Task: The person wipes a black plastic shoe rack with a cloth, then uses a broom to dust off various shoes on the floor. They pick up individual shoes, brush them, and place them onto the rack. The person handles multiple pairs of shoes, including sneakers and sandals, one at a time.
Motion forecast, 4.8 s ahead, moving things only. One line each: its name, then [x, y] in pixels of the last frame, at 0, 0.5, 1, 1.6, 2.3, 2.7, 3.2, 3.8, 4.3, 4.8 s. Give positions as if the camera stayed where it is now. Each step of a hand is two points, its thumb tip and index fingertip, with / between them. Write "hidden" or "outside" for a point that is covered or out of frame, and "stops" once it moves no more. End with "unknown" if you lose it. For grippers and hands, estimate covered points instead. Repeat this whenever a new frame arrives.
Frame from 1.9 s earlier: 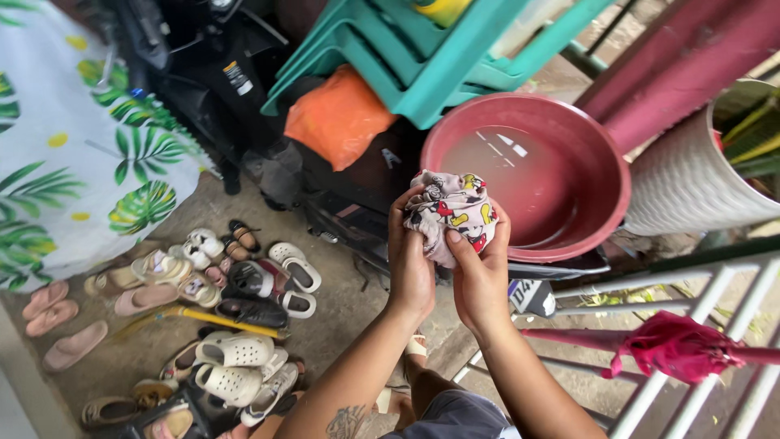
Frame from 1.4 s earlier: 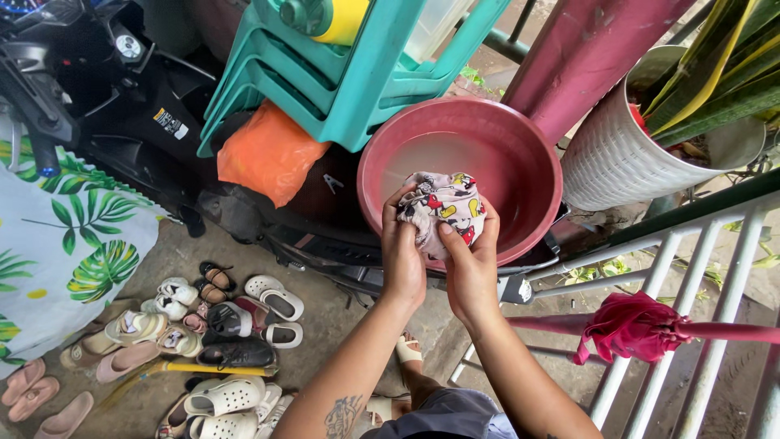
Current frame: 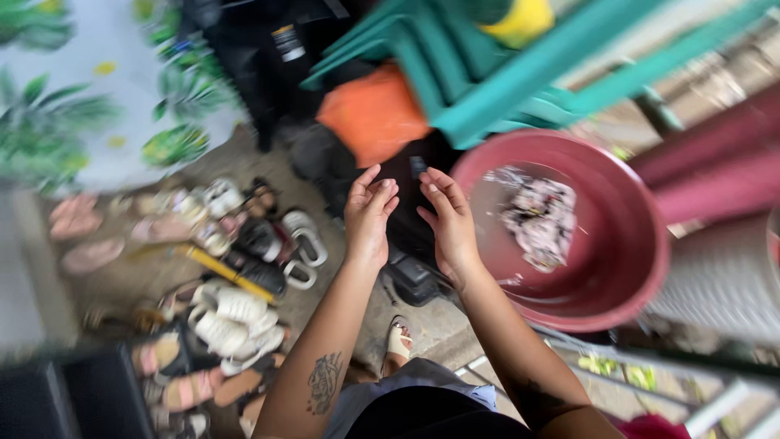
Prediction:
dark gray and maroon sneaker: [256, 271] [256, 271] [256, 271] [256, 271] [256, 271] [256, 271] [256, 271] [258, 299] [194, 348] [194, 410]
black sneaker with white stripes: [260, 238] [260, 238] [260, 238] [260, 238] [260, 238] [260, 238] [260, 238] [262, 260] [259, 265] [225, 268]
left hand: [387, 185]/[379, 169] [89, 347]/[82, 332] outside [109, 427]/[111, 417] [230, 348]/[230, 341] [252, 321]/[251, 315] [260, 312]/[258, 307] [258, 308]/[240, 301] [201, 353]/[187, 361] [201, 417]/[198, 423]
right hand: [433, 191]/[430, 173] [123, 318]/[116, 322] outside/[3, 407] [142, 371]/[144, 372] [242, 333]/[239, 328] [270, 299]/[267, 294] [267, 287]/[254, 280] [270, 288]/[260, 283] [273, 289]/[261, 281] [248, 292]/[241, 283]

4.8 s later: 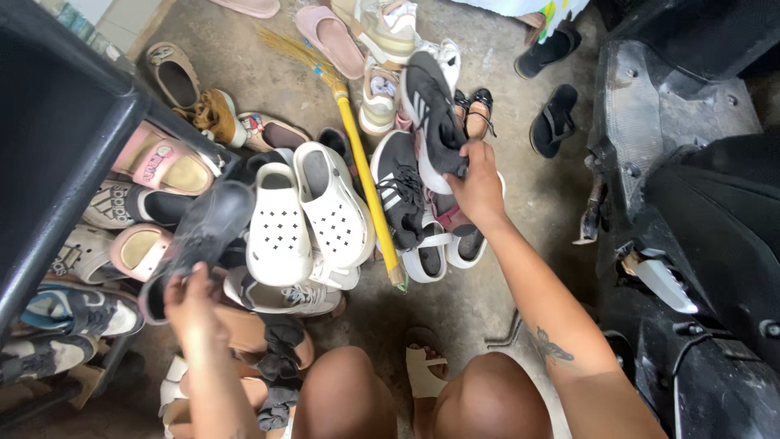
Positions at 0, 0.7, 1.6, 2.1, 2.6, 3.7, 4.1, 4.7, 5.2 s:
yellow-handled straw broom: [352, 132] [352, 132] [352, 132] [352, 132] [352, 132] [352, 132] [352, 132] [352, 132] [388, 168]
dark gray and maroon sneaker: [201, 246] [244, 232] stops
black sneaker with white stripes: [434, 119] [408, 152] [358, 179] [367, 205] stops
white perforated clog: [334, 204] [356, 196] [325, 229] [329, 227] [324, 221] [325, 232] stops
pair of black Mary Jane shoes: [473, 116] [473, 116] [473, 116] [473, 116] [479, 126] [464, 107] [365, 111] [313, 113] [322, 122]
left hand: [198, 268]/[187, 270] [381, 229]/[354, 178] [322, 235]/[313, 206] [341, 233]/[338, 193] [337, 238]/[333, 196] [448, 162]/[458, 129] [396, 143]/[367, 142] [325, 152]/[328, 146] [338, 169]/[342, 168]
right hand: [448, 180]/[465, 156] [430, 209]/[444, 186] [392, 239]/[395, 219] [449, 183]/[448, 171] [455, 160]/[466, 139] [453, 158]/[458, 149] [382, 194]/[378, 179] [399, 194]/[415, 166] [402, 219]/[416, 197]

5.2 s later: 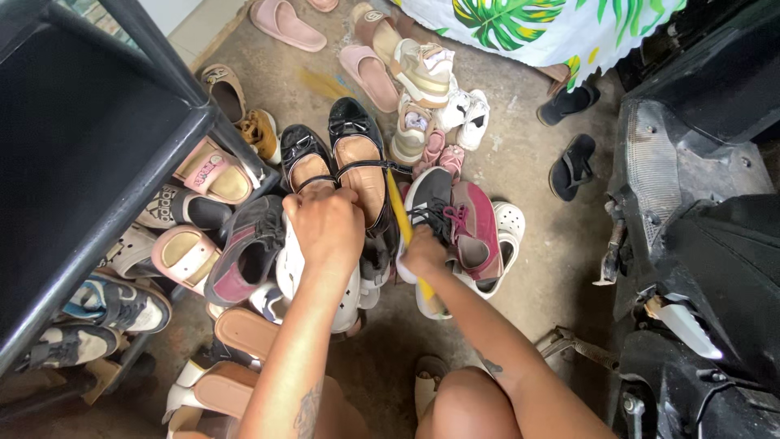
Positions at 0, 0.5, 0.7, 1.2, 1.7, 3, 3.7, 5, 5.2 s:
yellow-handled straw broom: [395, 201] [490, 91] [491, 51] [751, 1] outside outside outside outside outside
pair of black Mary Jane shoes: [335, 159] [332, 133] [297, 65] hidden hidden hidden hidden hidden hidden
left hand: [348, 206]/[351, 205] [323, 182]/[323, 183] [293, 141]/[293, 142] outside outside unknown
right hand: [407, 254]/[422, 232] [530, 273]/[546, 253] [617, 296]/[620, 281] unknown

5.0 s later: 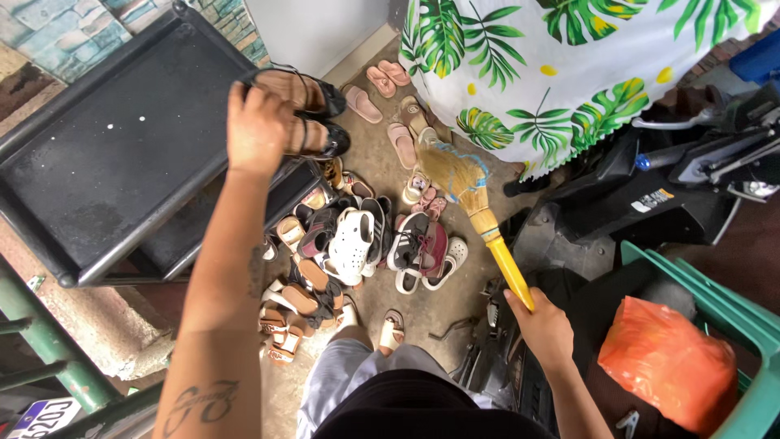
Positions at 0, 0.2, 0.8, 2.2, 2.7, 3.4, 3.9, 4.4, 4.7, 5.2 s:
yellow-handled straw broom: [497, 246] [468, 238] [436, 213] [357, 210] [345, 207] [439, 227] [546, 272] [548, 254] [517, 250] [485, 272]
pair of black Mary Jane shoes: [296, 112] [266, 99] [196, 83] [212, 94] [205, 88] [187, 94] stops
left hand: [285, 115]/[286, 99] [240, 93]/[239, 84] [154, 34]/[153, 29] [151, 37]/[135, 53] [140, 33]/[114, 33] [362, 88]/[358, 75] [501, 171]/[504, 161] [483, 220]/[483, 212] [464, 233]/[465, 225] [435, 258]/[437, 253]
right hand: [505, 293]/[524, 302] [481, 282]/[499, 289] [444, 254]/[459, 262] [363, 252]/[370, 247] [348, 241]/[357, 243] [434, 262]/[440, 269] [531, 302]/[533, 313] [535, 284]/[537, 291] [504, 275]/[506, 281] [473, 288]/[471, 290]

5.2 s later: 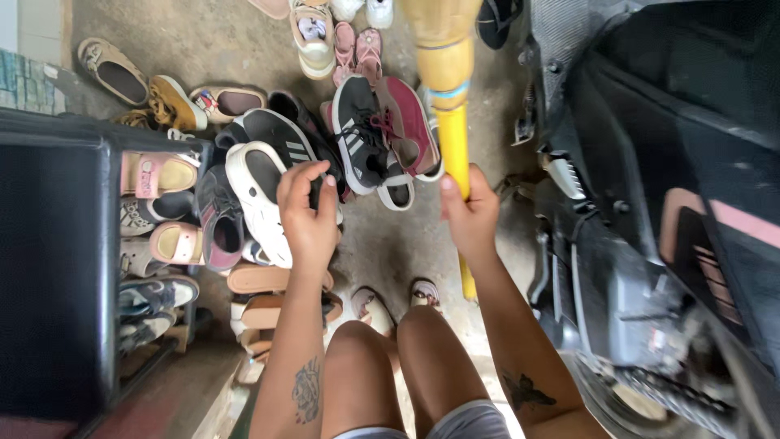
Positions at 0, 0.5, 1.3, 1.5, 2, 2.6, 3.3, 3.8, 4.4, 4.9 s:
yellow-handled straw broom: [451, 128] [439, 133] [447, 109] [431, 110] [440, 107] [461, 92] outside outside hidden hidden
small pink flower sandal: [345, 49] [345, 49] [345, 49] [345, 49] [348, 56] outside outside outside outside hidden
small pink flower sandal: [368, 54] [368, 54] [368, 54] [368, 54] [373, 64] [358, 15] outside outside outside outside
left hand: [330, 179]/[325, 167] [369, 171]/[366, 160] [371, 103]/[361, 86] [370, 87]/[361, 68] [373, 81]/[354, 60] outside outside outside unknown
right hand: [446, 179]/[445, 184] [432, 173]/[431, 178] [447, 146]/[446, 153] [435, 147]/[434, 148] [440, 139]/[438, 142] [462, 139]/[470, 141] [402, 106]/[458, 115] outside outside outside

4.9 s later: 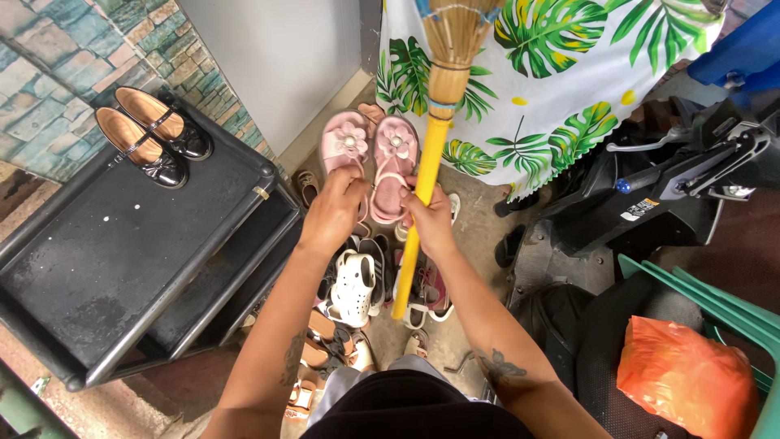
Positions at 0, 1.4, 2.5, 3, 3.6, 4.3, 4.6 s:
yellow-handled straw broom: [434, 144] [496, 231] [455, 282] [449, 276] [469, 259] [475, 209] [464, 206]
small pink flower sandal: [345, 156] [307, 119] [270, 128] [264, 134] [263, 127] [301, 151] [277, 153]
small pink flower sandal: [392, 168] [354, 137] [308, 117] [290, 114] [302, 122] [340, 165] [320, 169]
left hand: [357, 197]/[363, 187] [331, 153]/[332, 141] [314, 143]/[308, 139] [313, 153]/[310, 148] [311, 152]/[307, 147] [326, 183]/[327, 175] [305, 184]/[306, 177]
right hand: [403, 193]/[408, 182] [496, 279]/[513, 288] [474, 326]/[490, 327] [469, 314]/[490, 313] [479, 300]/[496, 295] [478, 252]/[495, 251] [471, 250]/[488, 251]

